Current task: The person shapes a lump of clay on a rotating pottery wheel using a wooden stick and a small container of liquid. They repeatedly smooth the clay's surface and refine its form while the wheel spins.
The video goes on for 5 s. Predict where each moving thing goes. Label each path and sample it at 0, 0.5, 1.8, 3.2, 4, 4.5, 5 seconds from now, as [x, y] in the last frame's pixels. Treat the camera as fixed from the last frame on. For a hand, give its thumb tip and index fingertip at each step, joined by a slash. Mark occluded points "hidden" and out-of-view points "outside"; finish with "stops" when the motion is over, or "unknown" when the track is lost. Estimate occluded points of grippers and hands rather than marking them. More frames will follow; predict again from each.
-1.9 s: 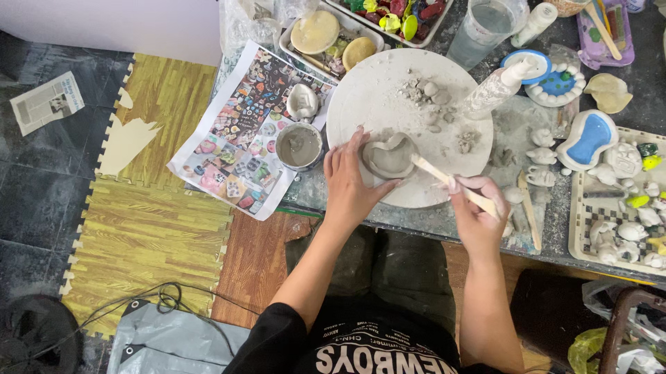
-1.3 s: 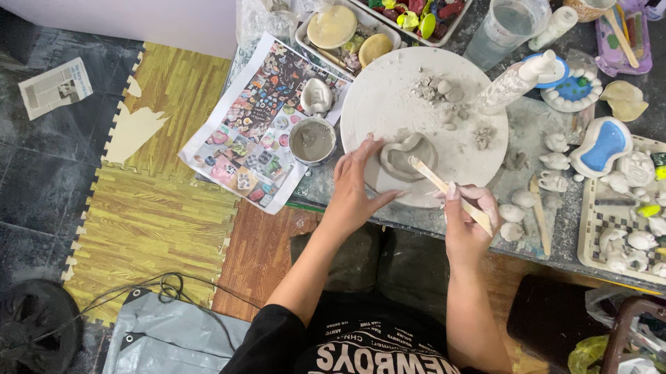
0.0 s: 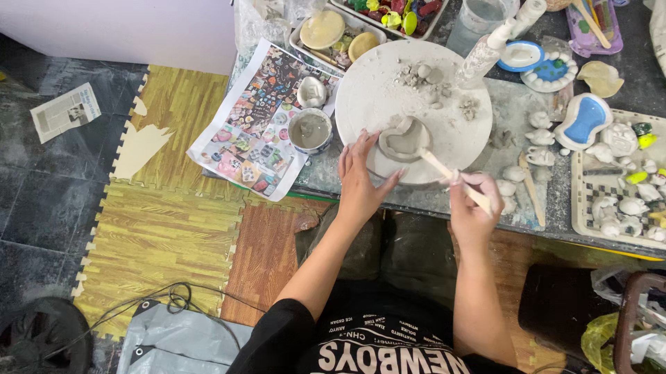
wooden modeling stick: [456, 180] [440, 185] [437, 144] [456, 143] [494, 170] [435, 151] [426, 164]
round white pottery wheel: [414, 112] [413, 114] [421, 105] [425, 100] stops
crescent-shaped gray clay dish: [404, 139] [404, 141] [405, 133] [410, 129] stops
left hand: [399, 174]/[364, 134] [399, 173]/[362, 133] [398, 169]/[372, 112] [414, 168]/[399, 94] [405, 164]/[384, 103] [393, 167]/[363, 122] [393, 170]/[358, 118]
right hand: [449, 178]/[451, 181] [447, 184]/[450, 183] [438, 145]/[441, 141] [457, 137]/[453, 147] [500, 166]/[487, 171] [428, 154]/[430, 143] [416, 170]/[417, 165]

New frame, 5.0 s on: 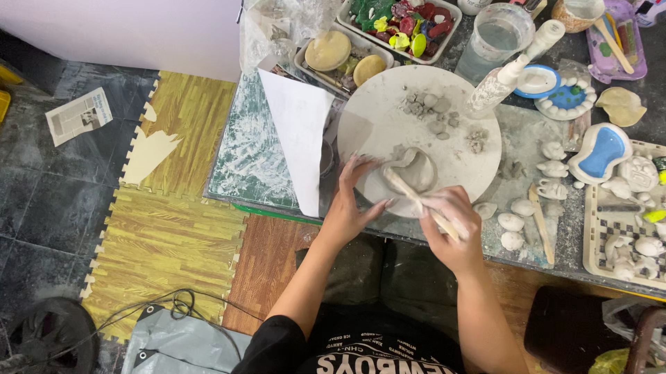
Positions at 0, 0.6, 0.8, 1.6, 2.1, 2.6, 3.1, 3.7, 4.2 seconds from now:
wooden modeling stick: [423, 204] [425, 208] [456, 213] [446, 188] [450, 190] [456, 188] [448, 187] [445, 195] [458, 186]
left hand: [390, 205]/[353, 154] [392, 201]/[370, 154] [393, 203]/[375, 148] [402, 198]/[395, 135] [400, 196]/[396, 129] [403, 198]/[400, 131] [397, 198]/[397, 134] [398, 193]/[395, 130] [401, 200]/[395, 132]
right hand: [412, 209]/[413, 204] [424, 216]/[420, 209] [455, 218]/[454, 211] [442, 184]/[433, 181] [447, 188]/[440, 185] [459, 186]/[450, 185] [446, 185]/[437, 183] [441, 192]/[434, 192] [455, 187]/[448, 186]

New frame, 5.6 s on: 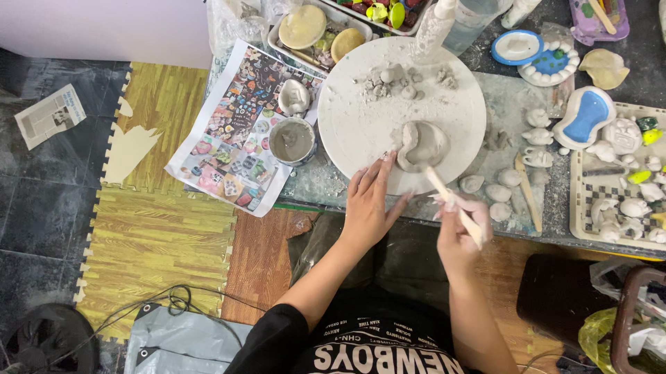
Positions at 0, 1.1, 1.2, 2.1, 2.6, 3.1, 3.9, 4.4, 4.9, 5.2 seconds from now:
wooden modeling stick: [455, 206] [453, 202] [434, 202] [453, 204] [461, 200] [553, 198] [517, 168] [355, 175] [379, 149] [477, 161]
left hand: [407, 197]/[387, 155] [410, 196]/[382, 156] [410, 197]/[383, 156] [410, 195]/[382, 157] [411, 193]/[384, 157] [399, 191]/[369, 150] [315, 169]/[248, 134] [317, 174]/[265, 135] [323, 174]/[269, 134] [315, 164]/[258, 133]
right hand: [445, 202]/[450, 202] [446, 200]/[450, 200] [434, 203]/[439, 202] [452, 198]/[456, 200] [456, 199]/[461, 198] [560, 200]/[561, 201] [524, 159]/[521, 168] [346, 176]/[352, 173] [386, 137]/[384, 148] [480, 151]/[478, 164]

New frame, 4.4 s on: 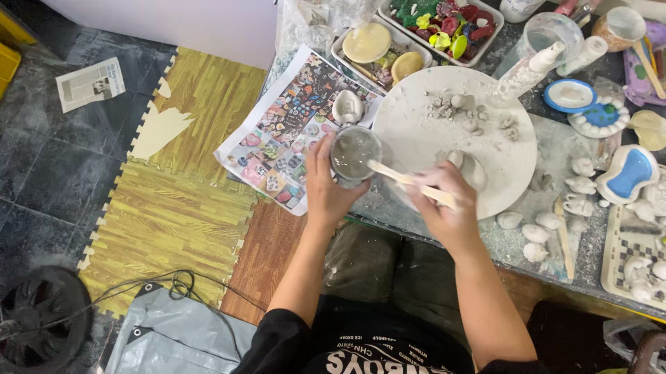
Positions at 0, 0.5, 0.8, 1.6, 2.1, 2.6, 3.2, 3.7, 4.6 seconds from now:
wooden modeling stick: [414, 185] [438, 164] [532, 191] [507, 222] [504, 221] [493, 227] [514, 225] [510, 220] [527, 178]
small cup of clay slip: [356, 154] [362, 154] [345, 146] stops
left hand: [368, 178]/[331, 133] [375, 179]/[337, 132] [367, 168]/[320, 129] [429, 203]/[407, 142] [459, 202]/[447, 135] [454, 202]/[447, 134] [453, 202]/[444, 136] [454, 202]/[446, 135] [468, 205]/[452, 128]
right hand: [404, 184]/[411, 182] [449, 154]/[444, 164] [537, 183]/[533, 194] [502, 217]/[504, 223] [504, 219]/[507, 224] [504, 224]/[506, 230] [513, 225]/[517, 229] [514, 223]/[520, 225] [534, 161]/[531, 179]

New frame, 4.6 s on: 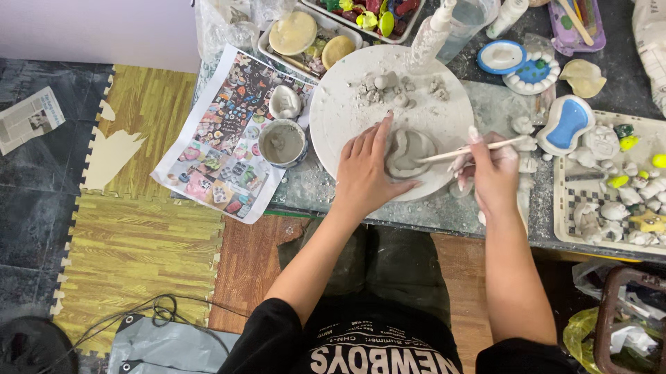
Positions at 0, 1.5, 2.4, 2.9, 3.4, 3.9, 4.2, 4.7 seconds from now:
wooden modeling stick: [470, 150] [473, 144] [467, 194] [467, 196] [453, 202] [480, 181] [489, 173] [470, 161]
left hand: [418, 186]/[386, 112] [416, 183]/[384, 112] [417, 188]/[385, 114] [416, 190]/[384, 115] [414, 187]/[386, 116] [411, 185]/[388, 116] [415, 185]/[390, 116] [424, 185]/[399, 117]
right hand: [474, 132]/[474, 150] [470, 126]/[462, 141] [477, 182]/[470, 189] [470, 193]/[469, 197] [466, 194]/[461, 200] [488, 179]/[484, 184] [490, 164]/[486, 167] [457, 154]/[466, 157]

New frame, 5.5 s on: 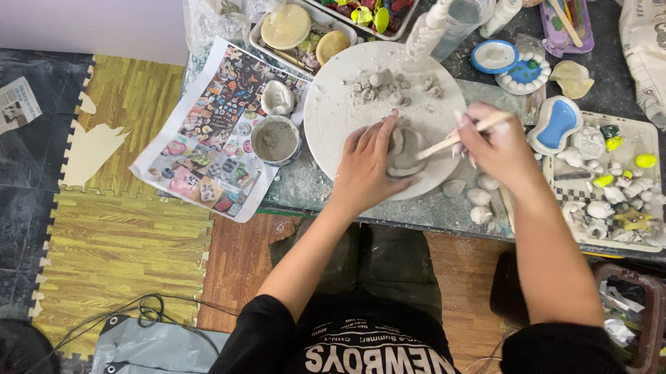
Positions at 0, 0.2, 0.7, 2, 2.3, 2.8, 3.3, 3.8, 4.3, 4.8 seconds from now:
wooden modeling stick: [462, 136] [449, 127] [433, 120] [442, 109] [491, 125] [473, 155] [471, 140] [464, 137] [506, 117] [500, 146]
crescent-shaped gray clay dish: [406, 152] [404, 153] [403, 154] [418, 151] [419, 152] [422, 150] [425, 146] [424, 145] [425, 147] [395, 156]
left hand: [416, 182]/[391, 112] [409, 186]/[389, 110] [406, 187]/[389, 109] [423, 189]/[423, 97] [420, 129]/[424, 90] [442, 110]/[449, 87] [442, 102]/[444, 81] [438, 95]/[439, 79] [434, 95]/[439, 84] [425, 109]/[435, 105]
right hand: [459, 125]/[460, 135] [438, 117]/[443, 131] [424, 114]/[429, 119] [429, 116]/[439, 114] [468, 127]/[483, 129] [455, 153]/[470, 152] [447, 144]/[464, 140] [444, 146]/[457, 133] [488, 106]/[497, 118] [494, 155]/[494, 136]

